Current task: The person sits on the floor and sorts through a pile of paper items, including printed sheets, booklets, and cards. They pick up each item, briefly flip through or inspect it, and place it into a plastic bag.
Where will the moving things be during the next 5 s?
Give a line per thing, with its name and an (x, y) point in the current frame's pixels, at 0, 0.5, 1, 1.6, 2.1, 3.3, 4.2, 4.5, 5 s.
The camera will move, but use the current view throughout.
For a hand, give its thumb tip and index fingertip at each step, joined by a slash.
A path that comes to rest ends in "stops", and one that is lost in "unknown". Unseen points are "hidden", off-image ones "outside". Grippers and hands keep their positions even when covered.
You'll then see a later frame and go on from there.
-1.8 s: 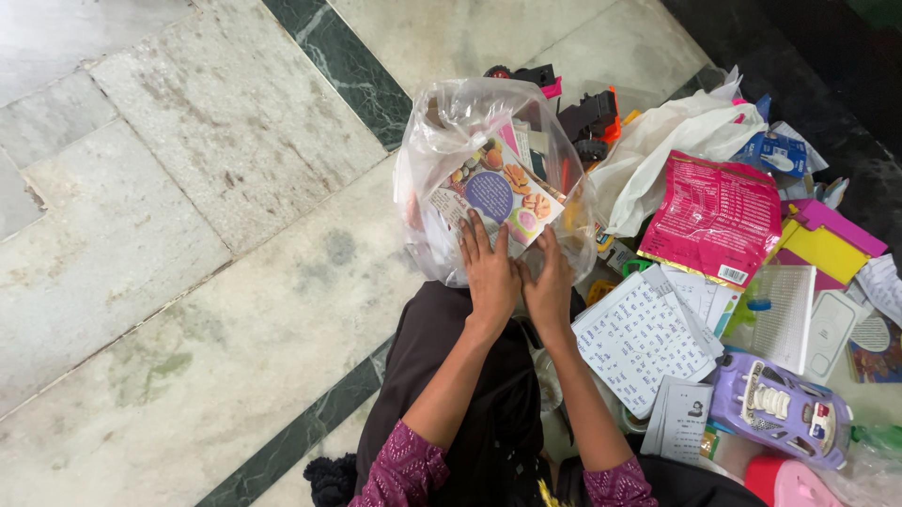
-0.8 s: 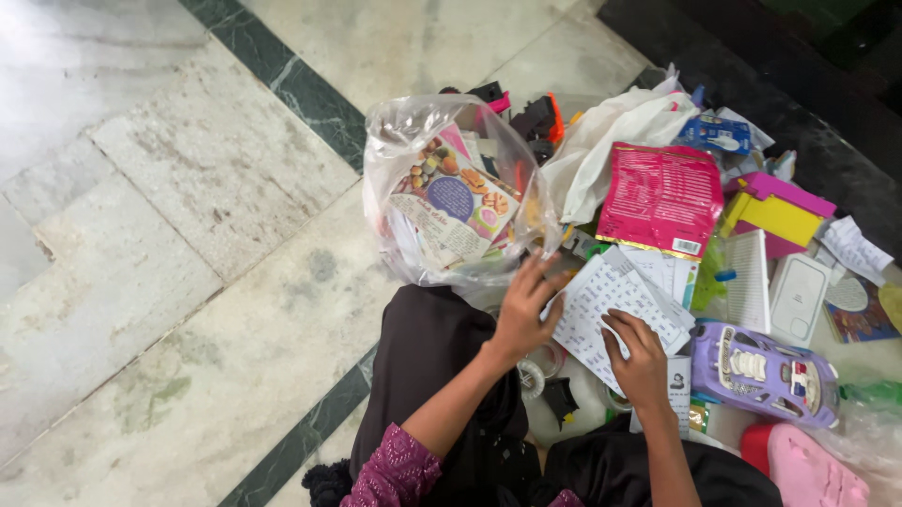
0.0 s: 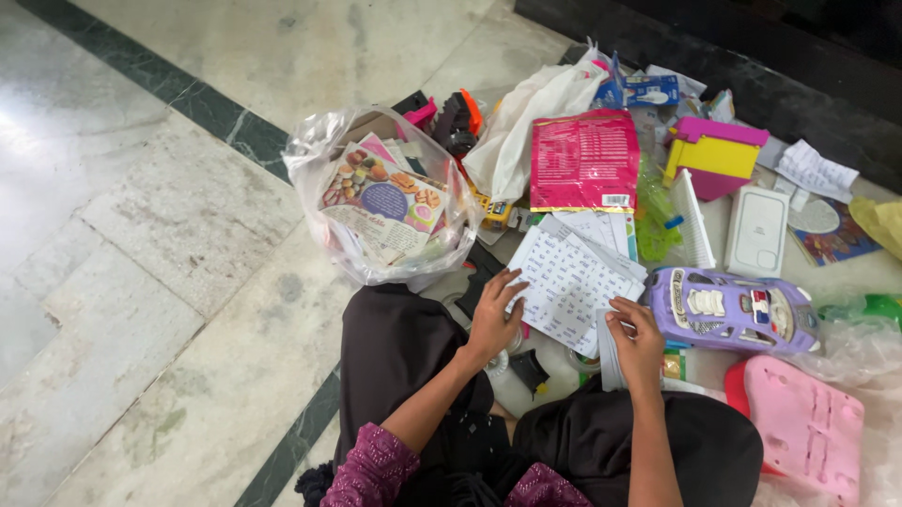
large sheet with columns of blue handwriting: (572, 289) (565, 290) (566, 287) (563, 293) (565, 286) (595, 271) (564, 254) (551, 243) (504, 211)
left hand: (522, 303)/(526, 286) (516, 298)/(507, 271) (510, 292)/(505, 269) (511, 281)/(503, 268) (505, 276)/(507, 267) (518, 283)/(505, 260) (513, 288)/(519, 269) (504, 279)/(507, 257) (462, 257)/(449, 226)
right hand: (609, 317)/(611, 302) (599, 315)/(606, 301) (603, 310)/(625, 293) (620, 301)/(635, 286) (623, 298)/(639, 280) (649, 307)/(652, 291) (608, 296)/(612, 278) (614, 282)/(633, 249) (561, 238)/(600, 190)

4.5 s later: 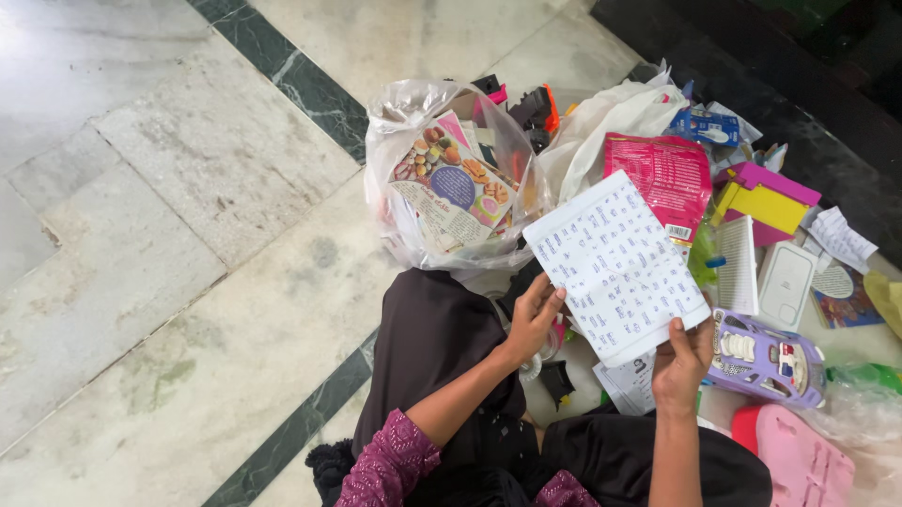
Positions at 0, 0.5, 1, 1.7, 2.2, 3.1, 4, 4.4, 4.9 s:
large sheet with columns of blue handwriting: (616, 268) (577, 225) (523, 190) (468, 174) (463, 171) (453, 180) (457, 179) (462, 183) (456, 172)
left hand: (562, 293)/(566, 270) (527, 260)/(515, 225) (483, 240)/(465, 217) (456, 222)/(434, 200) (464, 225)/(435, 199) (455, 227)/(424, 199) (452, 235)/(458, 199) (487, 239)/(499, 224) (474, 221)/(476, 205)
right hand: (674, 322)/(696, 294) (639, 267)/(687, 229) (571, 219)/(616, 175) (521, 191)/(553, 169) (506, 196)/(536, 178) (482, 236)/(513, 199) (470, 261)/(478, 237) (481, 258)/(485, 245) (482, 275)/(495, 250)

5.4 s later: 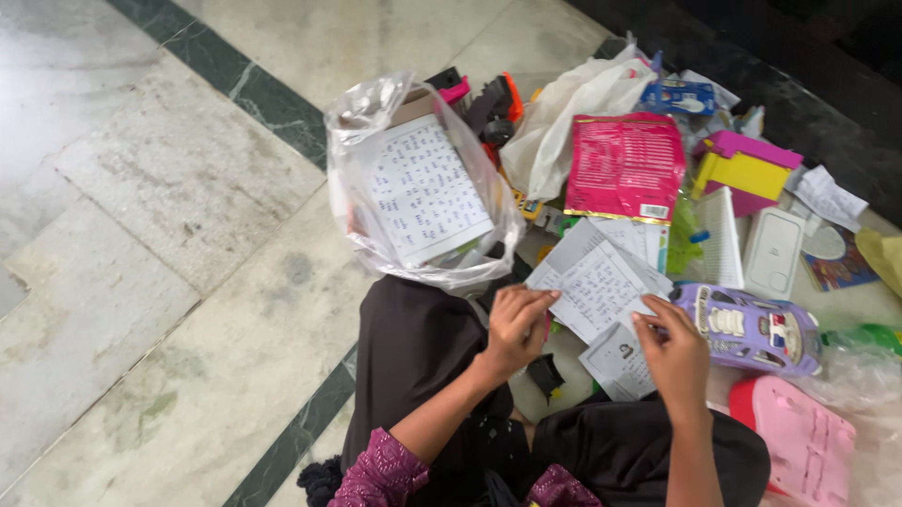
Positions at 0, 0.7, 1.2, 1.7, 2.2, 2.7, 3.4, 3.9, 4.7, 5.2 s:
small paper with printed portrait: (620, 363) (615, 370) (605, 345) (605, 341) (609, 337) (613, 330) (568, 265) (463, 231) (421, 190) (421, 189)
left hand: (538, 310)/(552, 295) (589, 373)/(579, 357) (575, 341)/(575, 332) (568, 335)/(563, 313) (567, 334)/(568, 311) (569, 322)/(573, 301) (532, 310)/(506, 274) (452, 263)/(432, 234) (432, 241)/(408, 215) (447, 233)/(433, 215)
right hand: (636, 319)/(644, 300) (627, 372)/(641, 362) (627, 359)/(646, 346) (640, 351)/(653, 333) (647, 349)/(659, 326) (646, 350)/(662, 323) (610, 295)/(636, 269) (513, 245)/(511, 231) (451, 229)/(454, 205) (453, 225)/(448, 210)

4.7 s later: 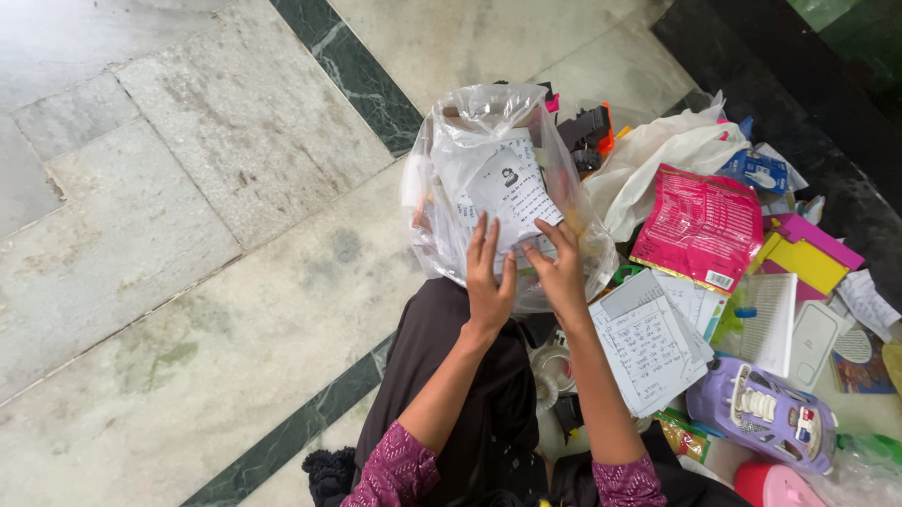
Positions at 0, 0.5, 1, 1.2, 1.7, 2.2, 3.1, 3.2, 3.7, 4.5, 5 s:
small handwritten note: (648, 349) (648, 349) (648, 349) (648, 349) (645, 361) (637, 365) (636, 364) (636, 365) (620, 383) (547, 282) (504, 222)
left hand: (510, 253)/(495, 220) (517, 246)/(507, 223) (566, 299)/(579, 272) (600, 341)/(623, 323) (605, 340)/(615, 325) (601, 345)/(600, 326) (620, 351)/(616, 351) (618, 349)/(614, 351) (608, 365)/(602, 364) (496, 262)/(471, 236) (502, 264)/(481, 231)
right hand: (528, 244)/(536, 221) (528, 240)/(526, 223) (633, 329)/(636, 312) (695, 373)/(701, 359) (674, 408)/(680, 393) (666, 403)/(681, 392) (677, 401)/(681, 385) (676, 404)/(686, 384) (661, 416)/(666, 391) (602, 318)/(608, 297) (530, 271)/(550, 241)

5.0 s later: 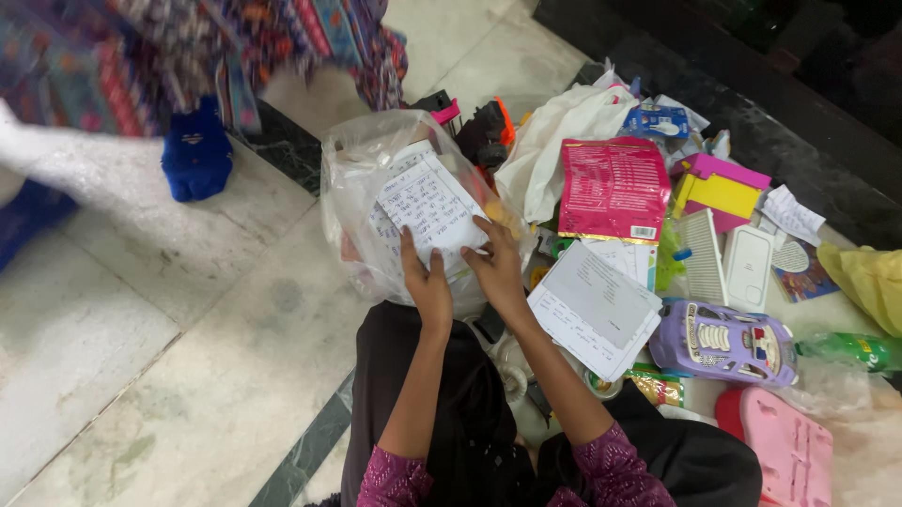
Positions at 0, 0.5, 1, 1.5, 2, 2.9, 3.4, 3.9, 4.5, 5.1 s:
small handwritten note: (433, 214) (423, 201) (424, 195) (421, 205) stops
left hand: (436, 252)/(409, 227) (444, 241)/(435, 219) (450, 233)/(447, 214) (544, 303)/(557, 294) (533, 296)/(537, 280) (532, 289)/(532, 279) (542, 300)/(543, 280) (539, 299)/(534, 281) (536, 299)/(533, 280) (537, 300)/(538, 287)
right hand: (463, 251)/(474, 219) (451, 256)/(449, 235) (469, 284)/(464, 262) (607, 343)/(604, 327) (633, 358)/(631, 342) (627, 352)/(634, 340) stops

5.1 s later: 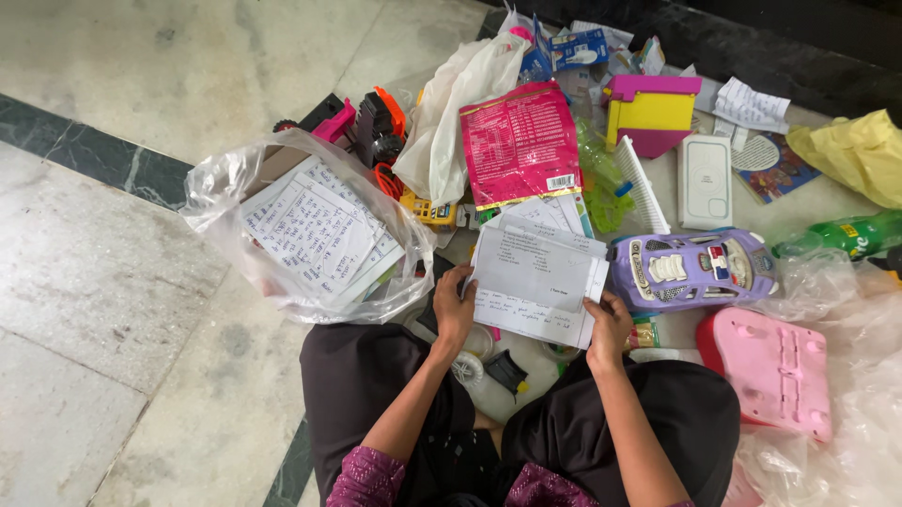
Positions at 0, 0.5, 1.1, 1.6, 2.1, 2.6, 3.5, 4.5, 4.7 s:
bunch of printed worksheets: (537, 283) (533, 281) (527, 291) (527, 293) (527, 294) (526, 288) (530, 273) (530, 254) (522, 252)
left hand: (474, 283)/(471, 270) (466, 283)/(463, 266) (470, 290)/(469, 273) (474, 290)/(467, 274) (477, 287)/(475, 276) (474, 282)/(477, 273) (462, 274)/(469, 269) (452, 290)/(452, 238) (443, 288)/(442, 236)
right hand: (589, 300)/(594, 290) (602, 292)/(607, 288) (583, 300)/(588, 286) (568, 298)/(573, 286) (567, 296)/(571, 287) (586, 291)/(592, 280) (595, 304)/(600, 316) (615, 288)/(584, 262) (613, 279)/(576, 258)

